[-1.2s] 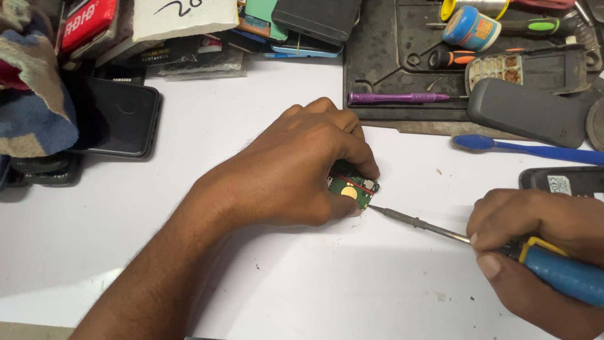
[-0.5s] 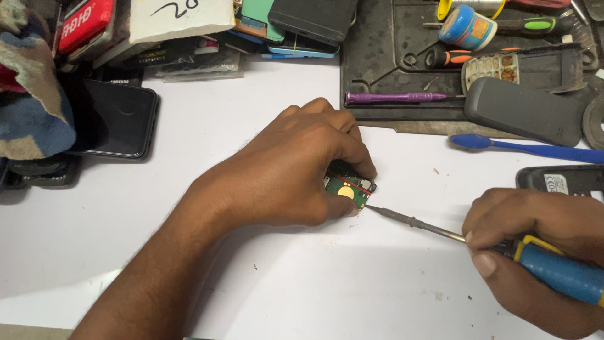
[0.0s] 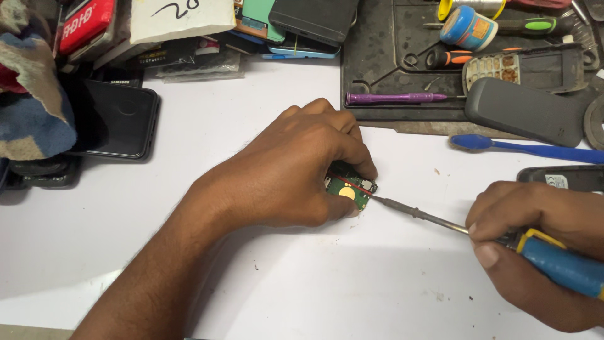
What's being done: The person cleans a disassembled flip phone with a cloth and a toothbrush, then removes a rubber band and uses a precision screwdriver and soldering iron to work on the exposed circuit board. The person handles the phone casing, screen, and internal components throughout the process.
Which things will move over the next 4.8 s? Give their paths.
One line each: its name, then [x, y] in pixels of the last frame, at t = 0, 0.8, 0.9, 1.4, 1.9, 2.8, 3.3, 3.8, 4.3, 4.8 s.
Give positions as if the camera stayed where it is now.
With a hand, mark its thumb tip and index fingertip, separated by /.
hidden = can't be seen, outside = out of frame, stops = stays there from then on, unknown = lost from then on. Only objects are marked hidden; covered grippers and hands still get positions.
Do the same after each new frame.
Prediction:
green phone circuit board: [347, 191] [348, 191] [348, 190] [347, 191] [347, 191] [348, 189] [329, 180] [341, 165] [357, 188] [357, 189]
blue and yellow soldering iron: [534, 249] [531, 261] [530, 262] [530, 262] [530, 259] [569, 234] [569, 234] [590, 226] [553, 247] [537, 242]
left hand: [347, 209]/[363, 181] [346, 209]/[361, 182] [346, 209]/[361, 182] [346, 210]/[360, 183] [346, 209]/[361, 182] [343, 210]/[360, 175] [317, 201]/[343, 147] [337, 194]/[325, 132] [347, 192]/[363, 114] [345, 196]/[357, 129]
right hand: [485, 241]/[481, 233] [479, 256]/[478, 246] [479, 256]/[477, 245] [478, 258]/[475, 248] [477, 253]/[477, 245] [510, 224]/[507, 212] [512, 226]/[510, 211] [536, 223]/[532, 200] [501, 241]/[495, 224] [484, 241]/[483, 223]

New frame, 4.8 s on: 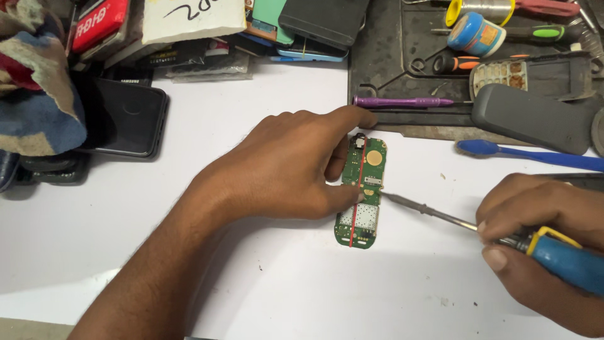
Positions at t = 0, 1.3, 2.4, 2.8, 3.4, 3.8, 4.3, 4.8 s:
blue and yellow soldering iron: [544, 249] [559, 258] [560, 262] [562, 249] [561, 249] [559, 252] [559, 241] [557, 242]
left hand: [350, 199]/[363, 133] [359, 223]/[362, 145] stops
right hand: [489, 247]/[489, 229] [500, 254]/[504, 244] [498, 258]/[506, 251] [502, 244]/[511, 237] [502, 245]/[508, 234] [500, 247]/[508, 238] [503, 232]/[509, 228] [501, 237]/[512, 234]

